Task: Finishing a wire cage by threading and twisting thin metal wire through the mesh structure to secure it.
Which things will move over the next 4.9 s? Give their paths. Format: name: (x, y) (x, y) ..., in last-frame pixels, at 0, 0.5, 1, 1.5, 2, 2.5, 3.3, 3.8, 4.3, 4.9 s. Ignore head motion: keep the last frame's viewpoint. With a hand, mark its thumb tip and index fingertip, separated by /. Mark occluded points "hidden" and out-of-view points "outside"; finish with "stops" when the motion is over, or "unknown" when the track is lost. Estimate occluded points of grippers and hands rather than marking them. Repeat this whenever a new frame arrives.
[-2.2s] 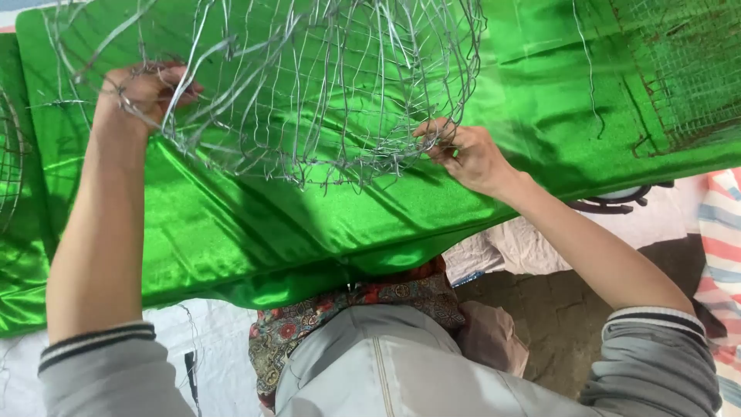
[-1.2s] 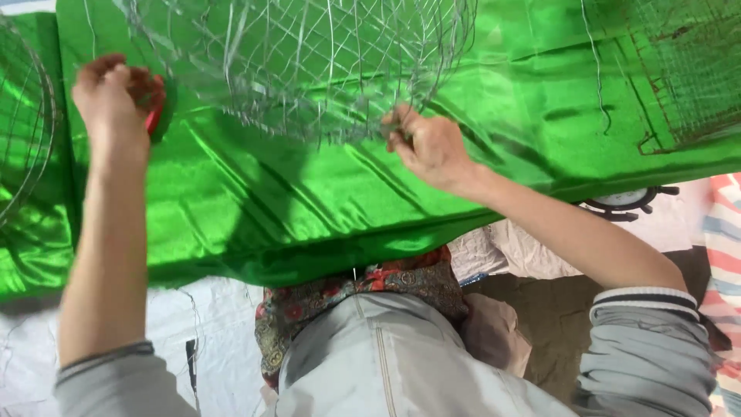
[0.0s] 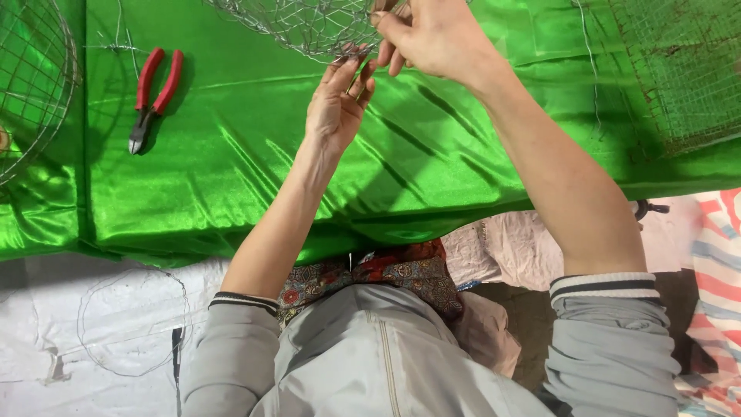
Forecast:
silver wire mesh cage: (315, 23) (309, 14) (318, 15) (321, 14) (328, 11) (327, 10) (330, 10) (335, 10) stops
long thin metal wire: hidden (403, 9) (414, 20) (414, 27) (390, 39) (366, 19) (360, 45) (366, 44) stops
left hand: (354, 62)/(354, 53) (349, 60)/(353, 45) (353, 66)/(356, 46) (350, 60)/(350, 43) (349, 62)/(348, 46) (343, 65)/(339, 58) (342, 63)/(340, 51) (347, 67)/(346, 55) stops
right hand: (374, 20)/(373, 28) (382, 17)/(388, 62) (380, 31)/(366, 21) (388, 29)/(387, 2) (396, 29)/(377, 38) (376, 12)/(366, 14) (391, 38)/(363, 53) (394, 34)/(369, 57) (399, 21)/(375, 50) (400, 35)/(381, 62)

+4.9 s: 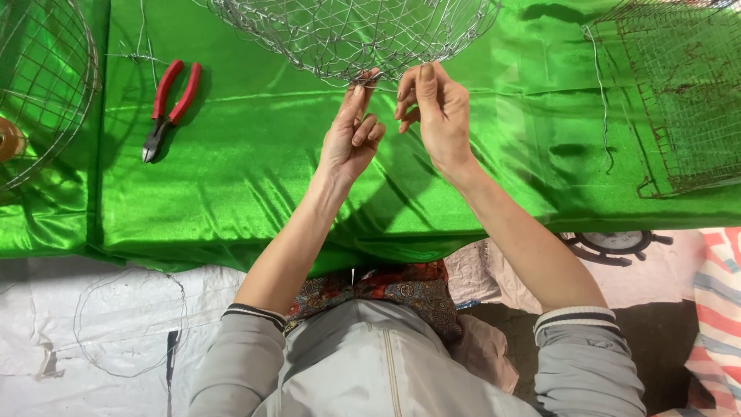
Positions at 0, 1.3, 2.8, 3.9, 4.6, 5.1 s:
long thin metal wire: (391, 76) (295, 76) (372, 72) (352, 95) stops
left hand: (361, 90)/(367, 76) (360, 91)/(368, 78) (355, 83)/(361, 71) (350, 99)/(360, 75) stops
right hand: (421, 72)/(399, 94) (404, 30)/(417, 40) (396, 64)/(381, 81) (381, 85)/(382, 112) (374, 77)/(377, 94) (381, 82)/(370, 91)

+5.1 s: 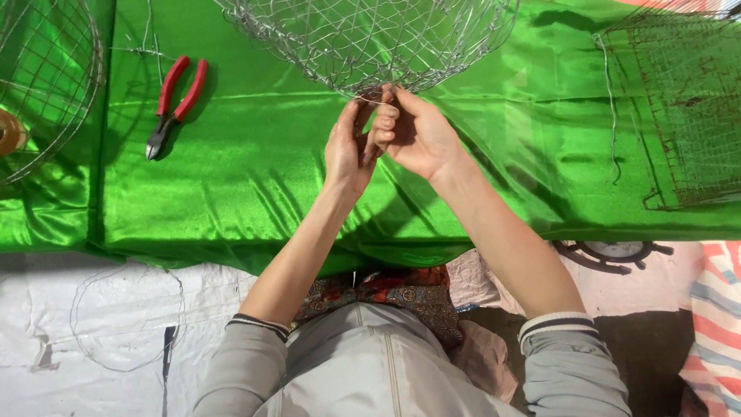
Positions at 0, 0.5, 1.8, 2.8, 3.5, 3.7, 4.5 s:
long thin metal wire: (361, 100) (288, 120) (294, 152) (283, 195) (305, 270) (320, 266) (380, 225)
left hand: (356, 105)/(372, 94) (362, 125)/(374, 98) (377, 132)/(379, 82) (369, 109)/(369, 102) (359, 115)/(361, 106) (358, 113)/(358, 104) (360, 105)/(363, 74)
right hand: (394, 88)/(382, 96) (396, 95)/(392, 102) (391, 80)/(381, 91) (382, 115)/(383, 110) (376, 138)/(365, 137) (377, 132)/(373, 133) (374, 124)/(384, 97)

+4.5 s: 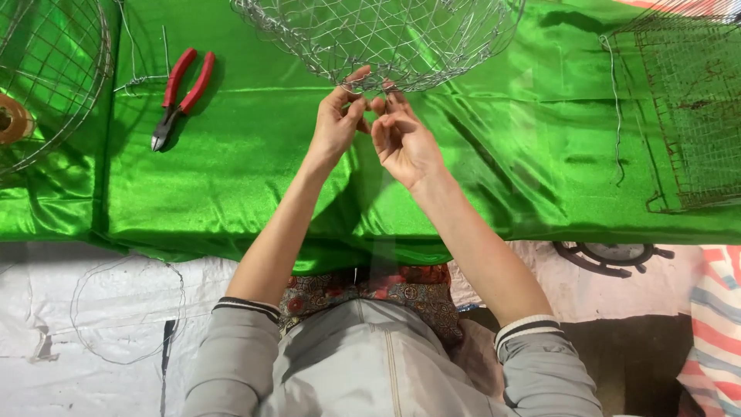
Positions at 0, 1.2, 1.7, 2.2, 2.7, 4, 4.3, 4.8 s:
long thin metal wire: (382, 220) (433, 228) (416, 232) (409, 230) (405, 226) (428, 225) (426, 222) (399, 222)
left hand: (365, 100)/(369, 68) (351, 100)/(362, 80) (362, 118)/(368, 105) (362, 143)/(376, 136) (352, 153)/(376, 155) (377, 174)/(377, 170) (374, 172)/(378, 170) (383, 145)/(379, 153)
right hand: (379, 119)/(390, 92) (379, 120)/(381, 90) (377, 116)/(385, 89) (380, 116)/(387, 87) (381, 115)/(384, 85) (394, 104)/(393, 105) (390, 106)/(386, 104) (384, 112)/(379, 108)

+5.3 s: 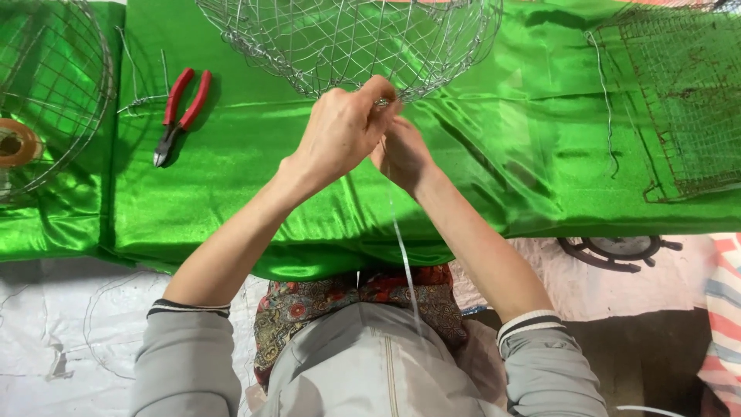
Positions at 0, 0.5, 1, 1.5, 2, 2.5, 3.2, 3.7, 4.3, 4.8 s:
long thin metal wire: (395, 220) (391, 213) (391, 212) (412, 206) (424, 208) (424, 201) (412, 207) (358, 167) (372, 151) (374, 162)
left hand: (396, 113)/(396, 103) (343, 116)/(341, 117) (369, 110)/(368, 110) (359, 119)/(360, 119) (361, 115)/(367, 105) (364, 106)/(370, 103) (356, 111)/(363, 112) (345, 104)/(357, 114) (367, 99)/(372, 100) (369, 100)/(375, 101)
right hand: (364, 109)/(358, 106) (368, 103)/(363, 97) (365, 100)/(364, 104) (364, 112)/(367, 118) (370, 106)/(365, 103) (374, 109)/(366, 98) (369, 113)/(365, 108) (382, 121)/(373, 130) (383, 130)/(374, 137) (384, 156)/(377, 149)

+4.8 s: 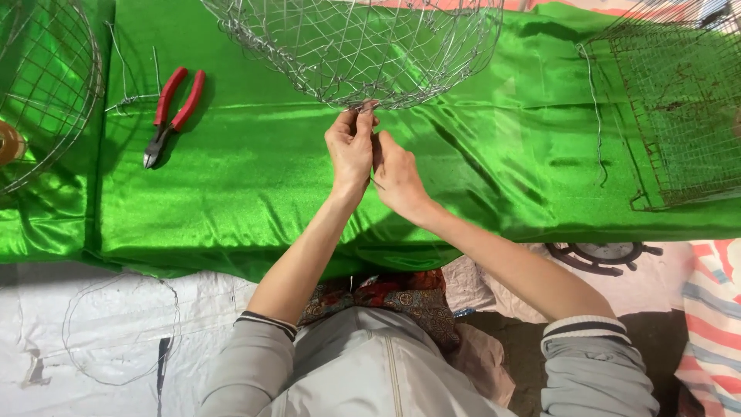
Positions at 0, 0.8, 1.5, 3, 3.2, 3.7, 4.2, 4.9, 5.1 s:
long thin metal wire: (373, 168) (368, 176) (390, 209) (407, 209) (411, 208) (426, 202) (391, 129) (382, 114) (383, 119)
left hand: (370, 107)/(376, 107) (359, 109)/(365, 103) (366, 122)/(369, 114) (365, 113)/(364, 103) (369, 111)/(368, 101) (369, 113)/(367, 102) (366, 103)/(363, 88) (368, 108)/(364, 97) (370, 114)/(367, 104)
right hand: (383, 162)/(376, 156) (368, 170)/(360, 162) (420, 93)/(402, 111) (364, 98)/(377, 88) (376, 101)/(381, 91) (386, 104)/(377, 83) (384, 89)/(388, 74) (380, 87)/(405, 59) (384, 101)/(408, 76)

